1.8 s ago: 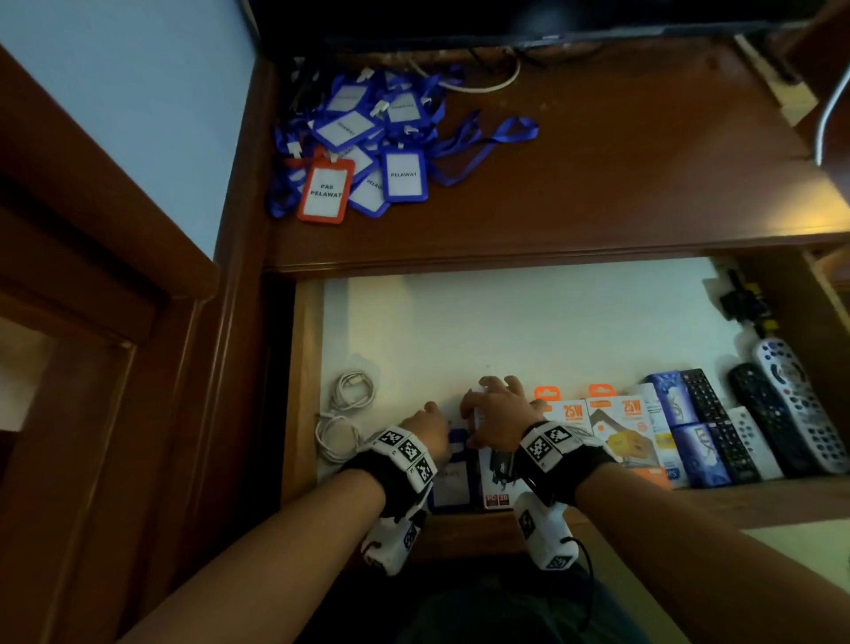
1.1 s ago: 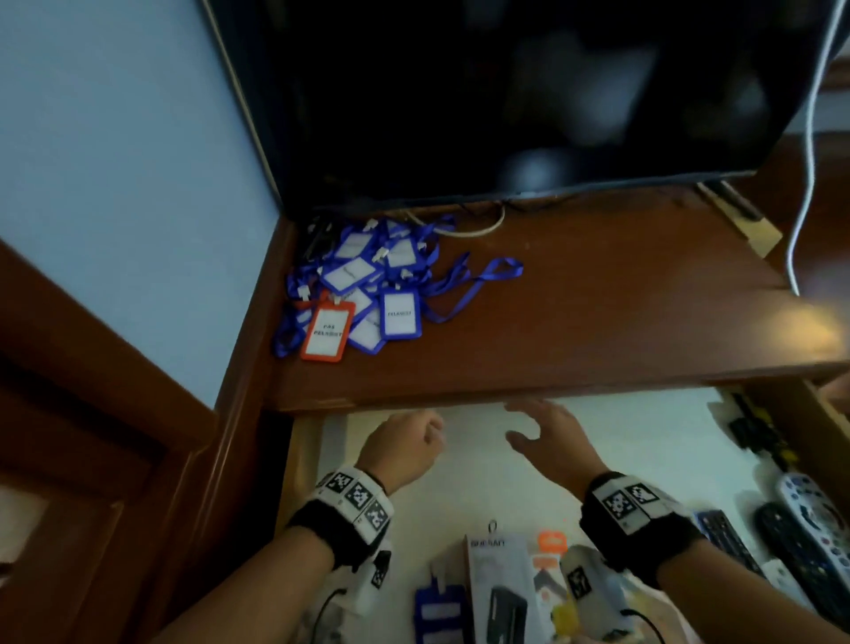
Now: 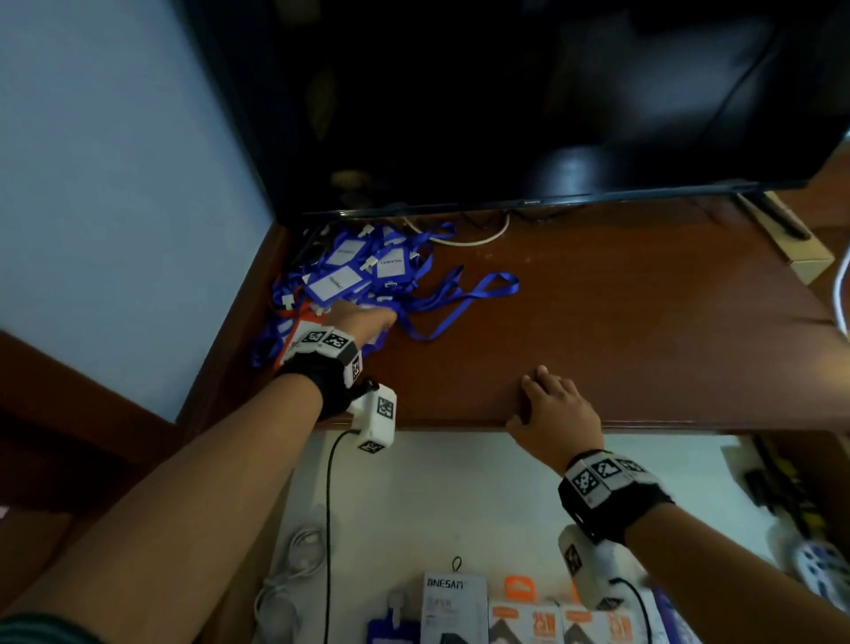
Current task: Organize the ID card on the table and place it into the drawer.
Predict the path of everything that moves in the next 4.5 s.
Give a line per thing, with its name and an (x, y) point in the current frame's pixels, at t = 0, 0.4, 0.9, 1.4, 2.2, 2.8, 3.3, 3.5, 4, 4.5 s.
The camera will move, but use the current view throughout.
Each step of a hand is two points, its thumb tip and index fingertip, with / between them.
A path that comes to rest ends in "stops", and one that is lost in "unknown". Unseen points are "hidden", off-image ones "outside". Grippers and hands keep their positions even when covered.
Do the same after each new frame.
blue ID card holder with lanyard: (376, 335) (392, 350) (390, 334) (391, 293) (364, 280) (548, 326) (409, 304) (475, 389) (531, 420) (502, 443)
left hand: (395, 324)/(360, 322) (401, 352)/(370, 333) (399, 360)/(358, 325) (389, 305)/(379, 292) (327, 318)/(337, 292) (547, 364)/(546, 332) (422, 341)/(416, 323) (475, 407)/(461, 380) (531, 436)/(528, 406) (505, 453)/(494, 429)
right hand: (510, 417)/(524, 378) (487, 425)/(498, 431) (492, 444)/(497, 398) (455, 354)/(473, 314) (504, 381)/(524, 398) (536, 394)/(557, 330) (579, 429)/(589, 455) (562, 411)/(558, 398) (576, 378)/(547, 383) (551, 423)/(541, 420)

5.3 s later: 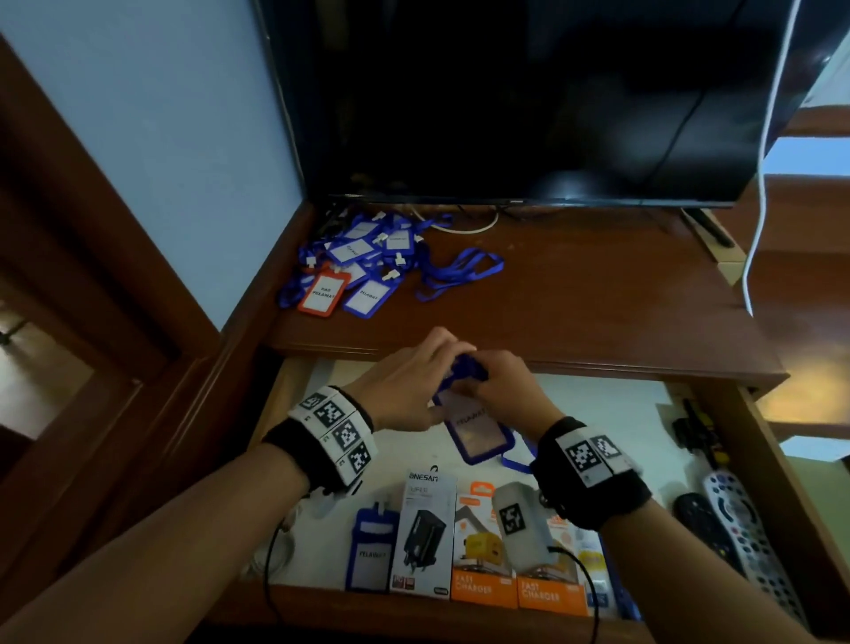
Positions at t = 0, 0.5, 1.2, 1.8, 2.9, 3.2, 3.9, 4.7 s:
blue ID card holder with lanyard: (471, 418) (482, 441) (498, 400) (515, 333) (474, 358) (388, 362) (387, 467) (350, 314)
left hand: (455, 411)/(472, 345) (456, 419)/(444, 408) (471, 394)/(471, 398) (488, 346)/(492, 356) (436, 371)/(446, 371) (368, 376)/(374, 379) (357, 451)/(361, 452) (326, 332)/(351, 334)
right hand: (456, 382)/(456, 383) (453, 408)/(466, 414) (511, 383)/(516, 397) (567, 401)/(563, 433) (493, 402)/(492, 434) (415, 439)/(415, 475) (373, 424)/(379, 446) (345, 354)/(347, 372)

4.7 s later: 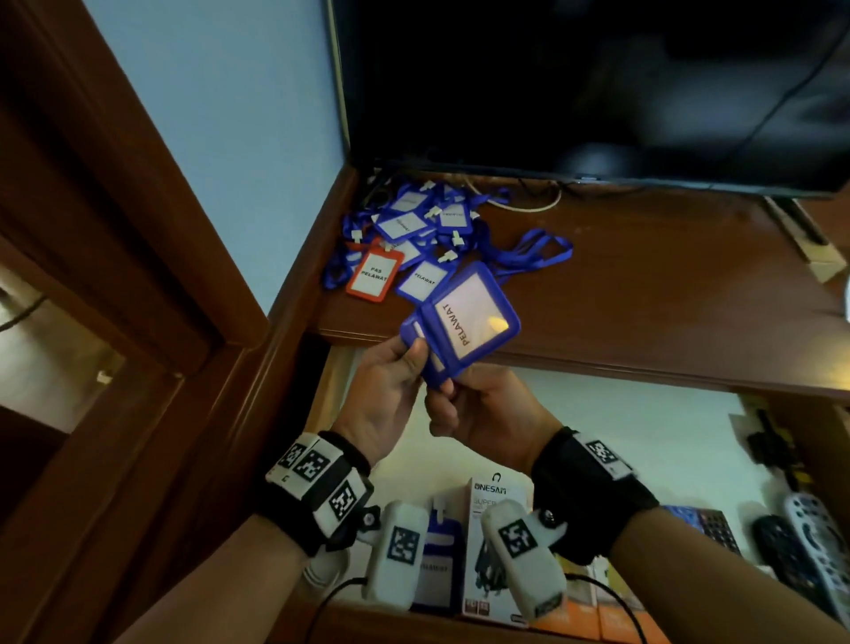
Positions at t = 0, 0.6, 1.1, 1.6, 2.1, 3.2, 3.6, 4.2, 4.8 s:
blue ID card holder with lanyard: (461, 321) (402, 458) (394, 540) (385, 574) (389, 575) (390, 551) stops
blue ID card holder with lanyard: (424, 280) (424, 281) (444, 302) (476, 319) (493, 338) (679, 304) (848, 210) outside outside
left hand: (422, 338)/(445, 340) (379, 450)/(363, 462) (390, 495)/(383, 503) (388, 502)/(384, 513) (394, 522)/(389, 513) (429, 321)/(426, 283) (417, 318)/(422, 284) (593, 345)/(614, 278) (690, 302)/(701, 301)
right hand: (443, 365)/(448, 388) (417, 324)/(432, 288) (444, 366)/(443, 326) (483, 356)/(486, 339) (509, 363)/(509, 357) (694, 332)/(716, 340) outside outside outside

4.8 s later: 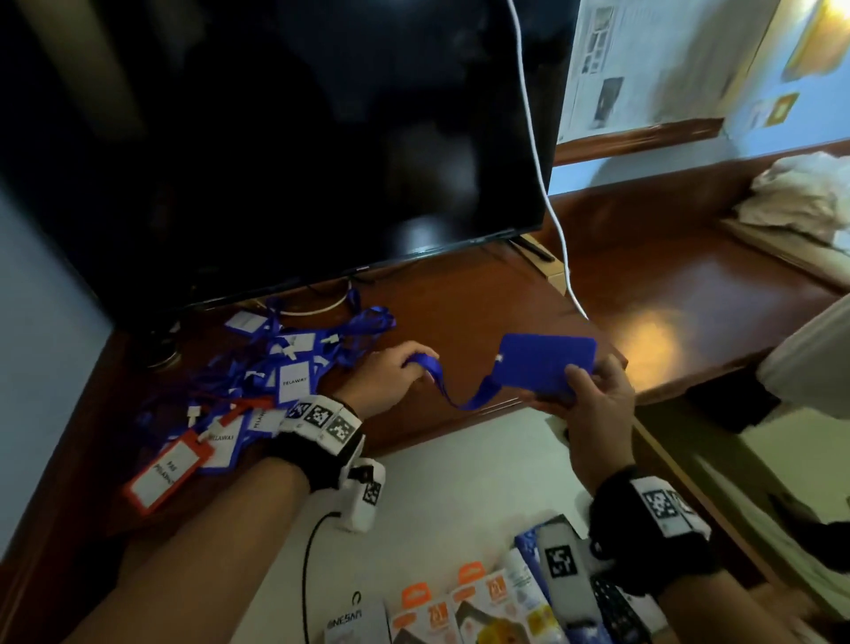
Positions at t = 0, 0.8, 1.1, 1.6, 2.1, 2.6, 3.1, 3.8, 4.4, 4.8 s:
blue ID card holder with lanyard: (545, 364) (479, 454) (506, 473) (474, 441) (412, 495) (415, 504) (399, 505) (342, 537) (389, 494) (321, 503)
left hand: (424, 367)/(436, 361) (461, 437)/(462, 430) (500, 437)/(500, 427) (454, 420)/(447, 402) (380, 496)/(368, 463) (385, 510)/(387, 489) (362, 510)/(366, 496) (333, 540)/(327, 547) (350, 521)/(356, 502) (292, 525)/(293, 531)
right hand: (568, 366)/(572, 364) (523, 449)/(495, 455) (537, 410)/(510, 386) (475, 440)/(457, 435) (412, 489)/(419, 501) (411, 490)/(424, 499) (437, 477)/(456, 507) (351, 537)/(362, 555) (410, 533)/(422, 551) (367, 576)/(388, 612)

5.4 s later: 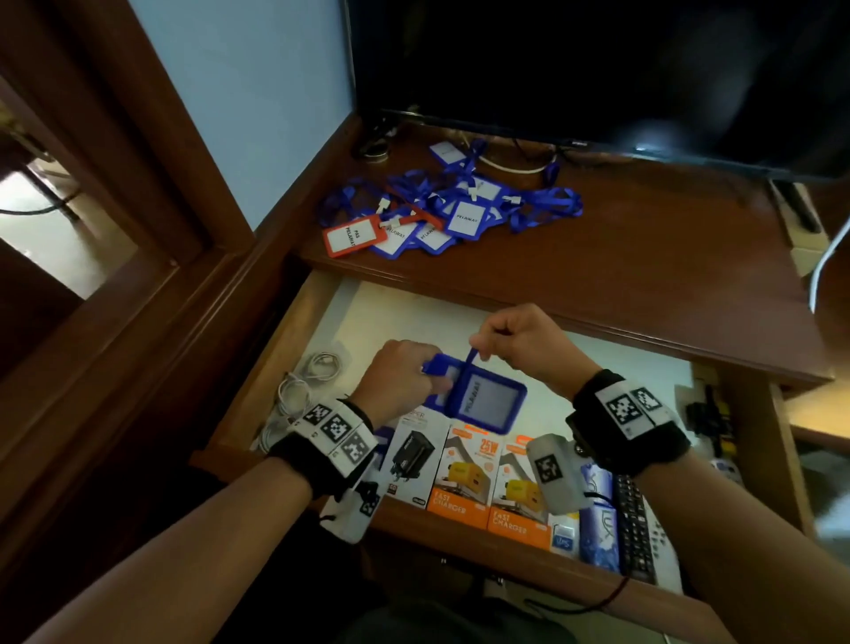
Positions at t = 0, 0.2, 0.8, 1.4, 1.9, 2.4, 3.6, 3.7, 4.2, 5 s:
blue ID card holder with lanyard: (475, 394) (468, 392) (364, 314) (326, 312) (315, 362) (322, 432) stops
red ID card holder with lanyard: (353, 235) (353, 235) (353, 235) (353, 235) (353, 235) (354, 241) (392, 183) (424, 184) (634, 203) (642, 296)
blue ID card holder with lanyard: (394, 235) (394, 235) (394, 235) (394, 235) (394, 235) (394, 235) (394, 235) (379, 271) hidden hidden
left hand: (449, 379)/(442, 384) (439, 376)/(440, 373) (336, 313)/(354, 302) (308, 318)/(322, 311) (307, 351)/(303, 350) (337, 416)/(327, 416) (338, 302)/(328, 275) (368, 275)/(355, 239) (398, 296)/(398, 254) (538, 335)/(537, 300)
right hand: (470, 337)/(486, 356) (480, 340)/(497, 364) (385, 331)/(378, 334) (339, 337)/(324, 338) (384, 251)/(389, 255) (355, 287)/(369, 238) (389, 199)/(400, 199) (409, 199)/(420, 196) (604, 217)/(614, 204) (645, 304)/(635, 295)

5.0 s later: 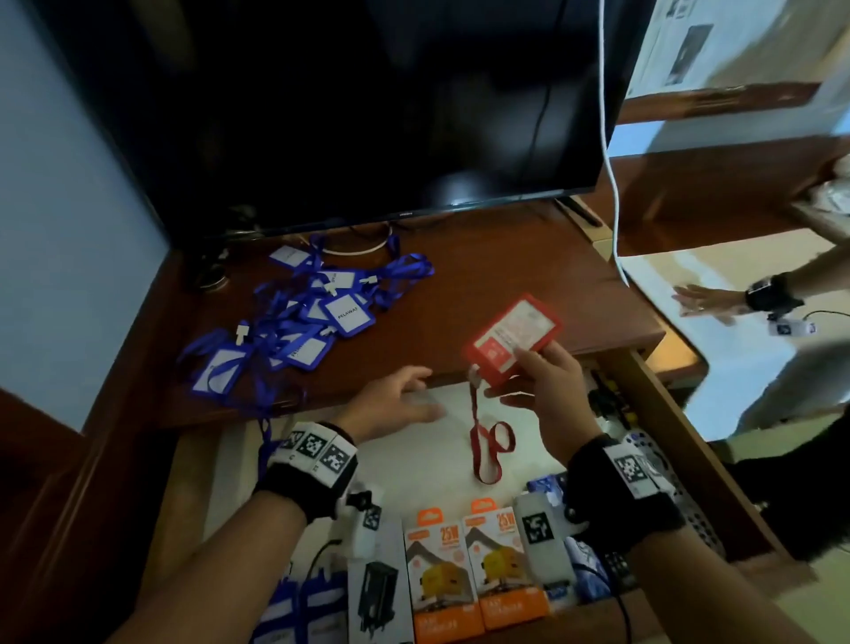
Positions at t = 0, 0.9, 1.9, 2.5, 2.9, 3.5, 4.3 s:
red ID card holder with lanyard: (513, 340) (505, 367) (461, 458) (410, 439) (415, 441) (427, 467) (417, 426)
left hand: (445, 411)/(430, 373) (476, 380)/(485, 393) (462, 423)/(468, 406) (398, 413)/(398, 401) (391, 415)/(389, 408) (396, 445)/(394, 422) (388, 431)/(391, 430)
right hand: (518, 349)/(507, 342) (519, 382)/(508, 383) (478, 381)/(460, 377) (416, 439)/(407, 437) (413, 454)/(411, 455) (428, 477)/(422, 468) (472, 381)/(435, 442)

